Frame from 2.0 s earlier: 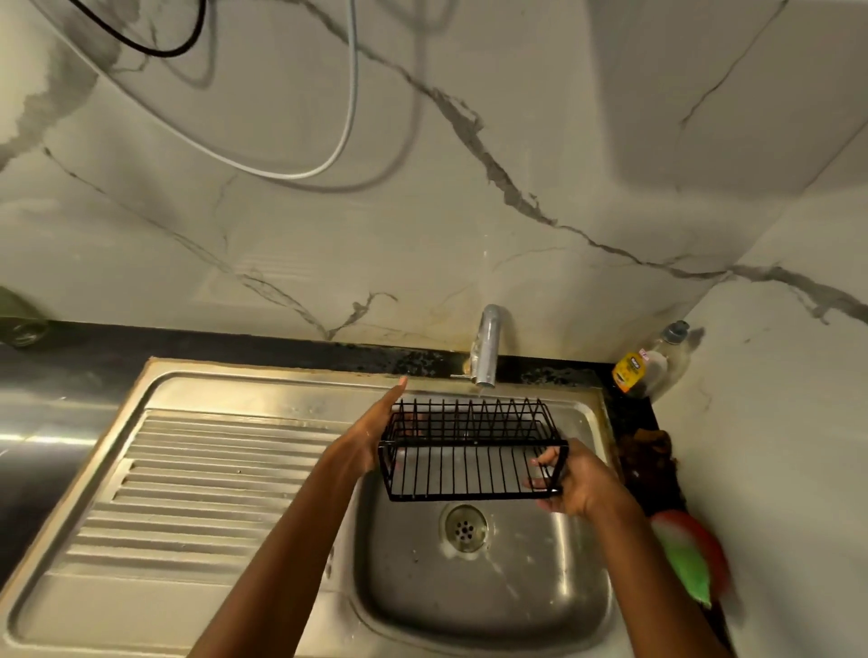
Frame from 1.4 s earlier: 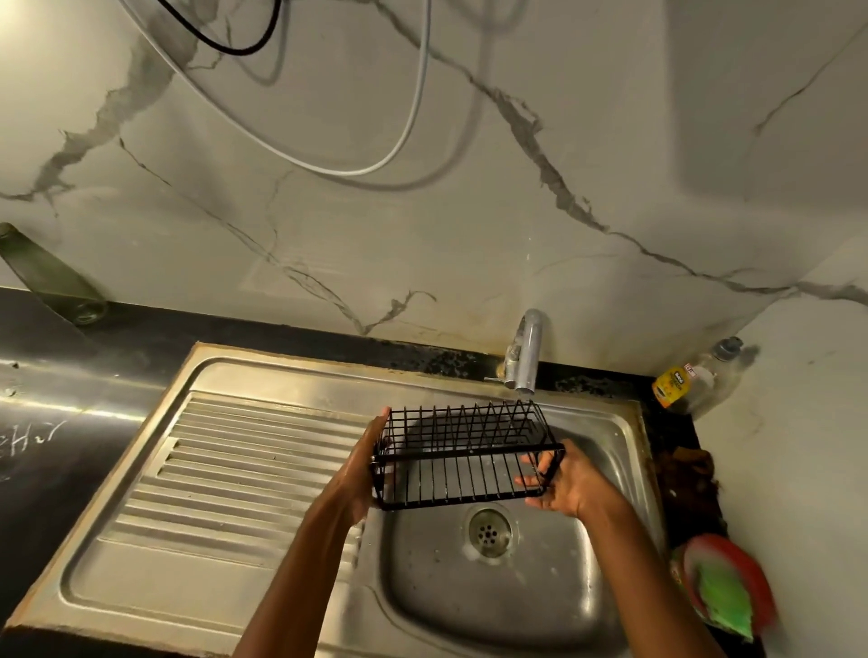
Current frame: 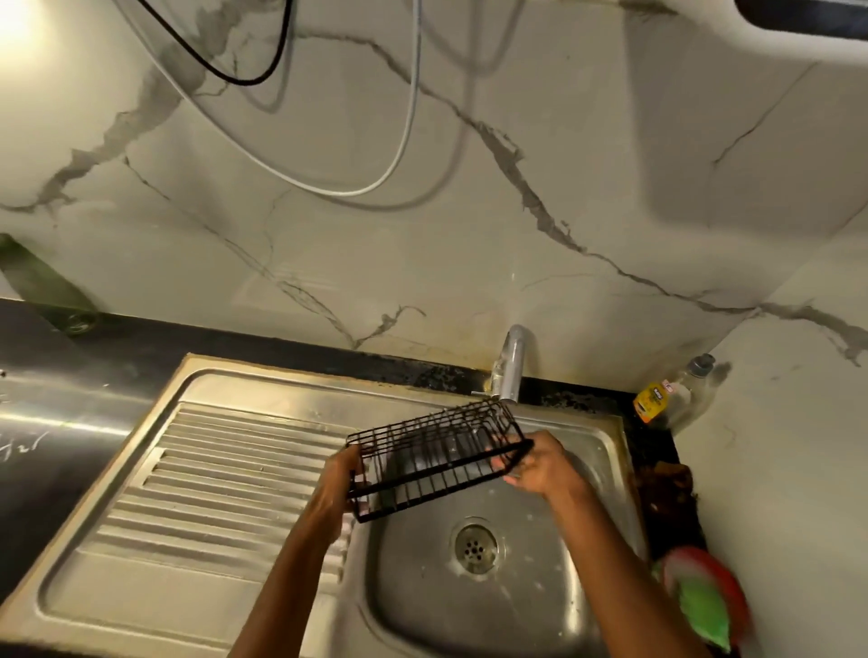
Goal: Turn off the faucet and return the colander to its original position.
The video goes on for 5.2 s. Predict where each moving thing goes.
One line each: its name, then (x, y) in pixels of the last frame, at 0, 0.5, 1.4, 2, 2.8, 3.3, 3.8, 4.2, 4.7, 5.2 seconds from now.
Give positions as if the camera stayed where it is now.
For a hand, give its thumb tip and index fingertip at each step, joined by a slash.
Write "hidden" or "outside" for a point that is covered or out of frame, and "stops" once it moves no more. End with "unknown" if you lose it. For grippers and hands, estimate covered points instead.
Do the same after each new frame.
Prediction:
black wire basket colander: (435, 459) (379, 481) (420, 471) (441, 458) (453, 455) (460, 455) (455, 459) (457, 461) (508, 465) (551, 460)
left hand: (354, 450)/(374, 455) (295, 481)/(318, 491) (346, 456)/(357, 471) (463, 460)/(413, 434) (487, 441)/(433, 429) (494, 440)/(433, 430) (489, 435)/(434, 435) (484, 426)/(434, 438) (492, 402)/(486, 418) (493, 395)/(504, 424)
right hand: (511, 444)/(500, 438) (492, 404)/(495, 398) (490, 416)/(481, 424) (491, 425)/(484, 447) (484, 447)/(473, 480) (487, 445)/(476, 482) (489, 444)/(477, 482) (494, 437)/(483, 478) (569, 474)/(557, 487) (630, 447)/(651, 488)

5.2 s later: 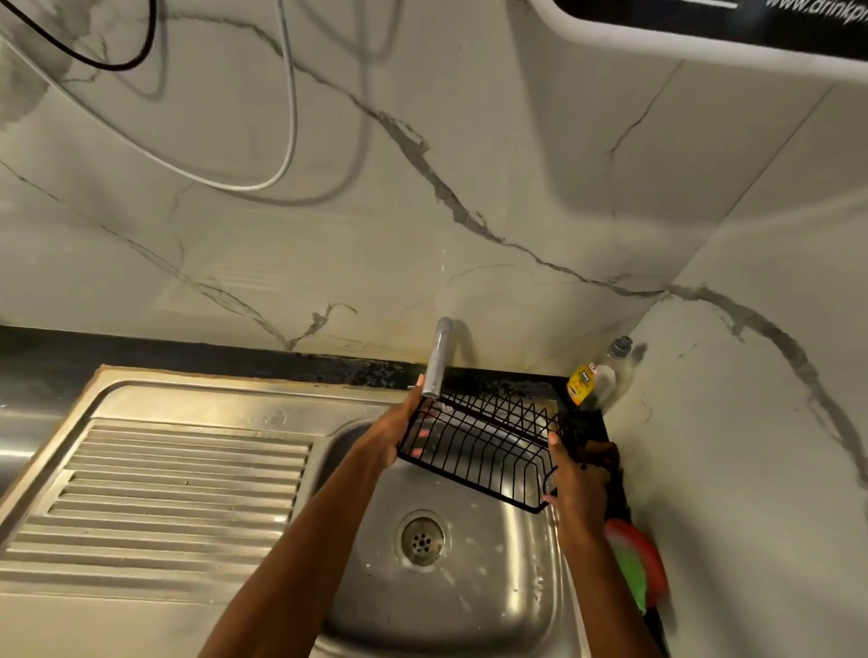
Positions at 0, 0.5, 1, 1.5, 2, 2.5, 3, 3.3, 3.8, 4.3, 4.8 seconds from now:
black wire basket colander: (481, 449) (489, 448) (496, 437) (444, 463) (406, 458) (393, 458) (384, 451) (378, 449) (377, 449) (347, 429) (336, 449)
left hand: (424, 389)/(438, 417) (430, 396)/(444, 414) (439, 398)/(453, 410) (374, 415)/(393, 443) (356, 429)/(353, 455) (410, 417)/(362, 448) (414, 416)/(332, 430) (407, 416)/(321, 427) (406, 420)/(320, 428) (313, 394)/(285, 435) (236, 434)/(251, 450)
right hand: (552, 430)/(577, 468) (564, 435)/(594, 463) (575, 425)/(600, 457) (511, 455)/(514, 452) (477, 465)/(463, 470) (432, 450)/(426, 463) (420, 440)/(411, 457) (418, 437)/(406, 451) (418, 437)/(404, 451) (420, 423)/(409, 428) (428, 390)/(416, 400)

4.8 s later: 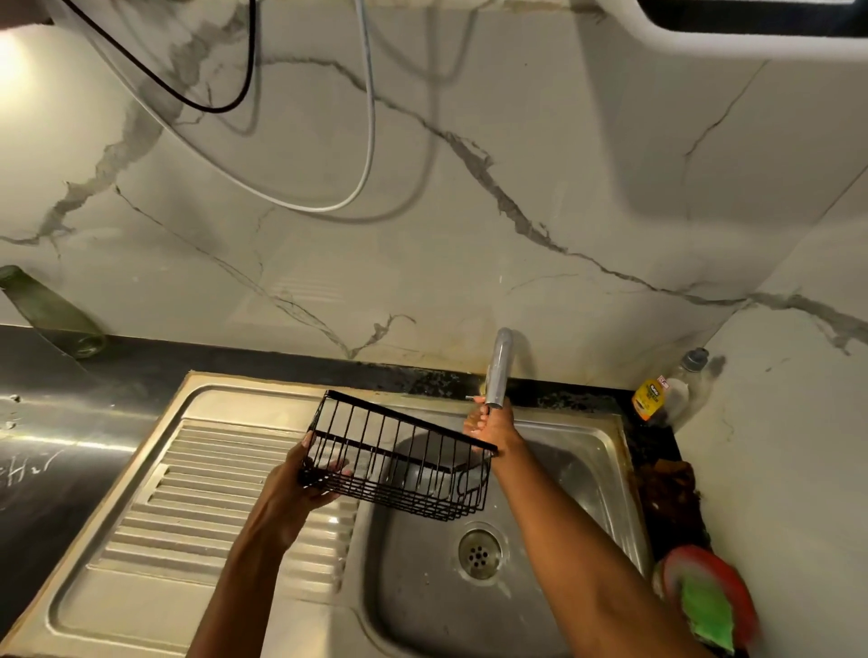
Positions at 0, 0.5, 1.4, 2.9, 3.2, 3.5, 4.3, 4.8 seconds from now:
black wire basket colander: (399, 456) (385, 437) (462, 470) (390, 469) (384, 466) (391, 467) (397, 491) (456, 538)
left hand: (309, 438)/(320, 454) (293, 429)/(332, 452) (380, 436)/(412, 490) (333, 478)/(334, 482) (329, 477)/(332, 480) (337, 475)/(337, 478) (335, 490)/(319, 507) (403, 506)/(394, 535)
right hand: (486, 401)/(475, 411) (483, 401)/(472, 399) (556, 445)/(532, 442) (471, 403)/(471, 405) (477, 397)/(475, 392) (473, 391)/(471, 389) (512, 434)/(503, 436) (529, 506)/(521, 513)

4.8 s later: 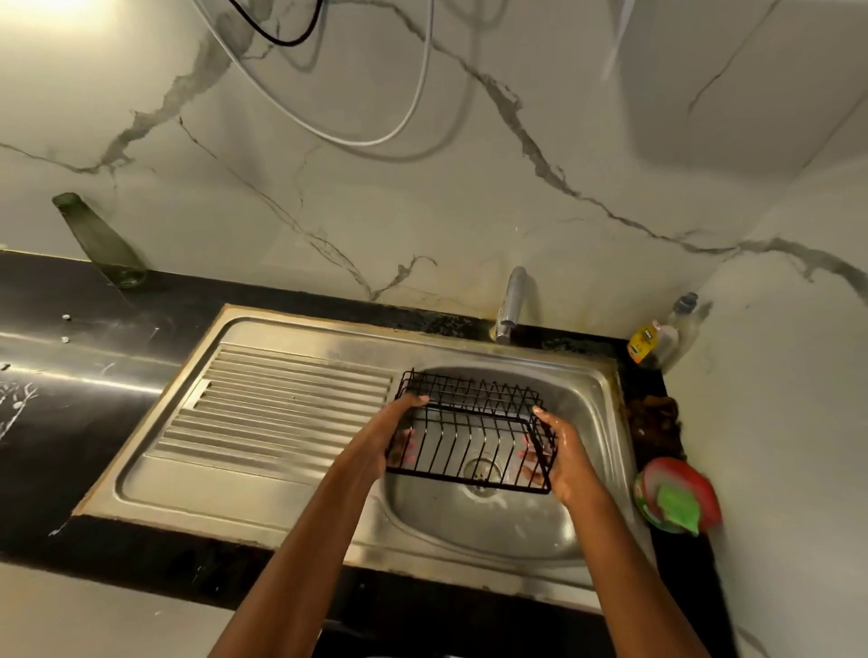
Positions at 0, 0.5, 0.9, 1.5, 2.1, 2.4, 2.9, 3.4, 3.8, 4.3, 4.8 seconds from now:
black wire basket colander: (472, 431) (492, 446) (481, 449) (453, 455) (448, 443) (446, 451) (427, 464) (411, 450) (317, 414) (301, 408) (297, 410)
left hand: (429, 399)/(421, 421) (423, 433)/(427, 431) (404, 447)/(406, 439) (389, 440)/(391, 446) (389, 428)/(389, 429) (384, 433)/(386, 435) (372, 438)/(375, 453) (349, 445)/(353, 456) (278, 451)/(282, 463) (288, 445)/(283, 469) (285, 445)/(285, 467)
right hand: (535, 409)/(526, 422) (569, 440)/(567, 428) (560, 456)/(566, 438) (531, 450)/(534, 441) (537, 452)/(528, 451) (535, 447)/(530, 442) (510, 455)/(499, 456) (474, 431)/(475, 432) (357, 363)/(349, 359) (325, 348)/(317, 350) (319, 348)/(309, 352)

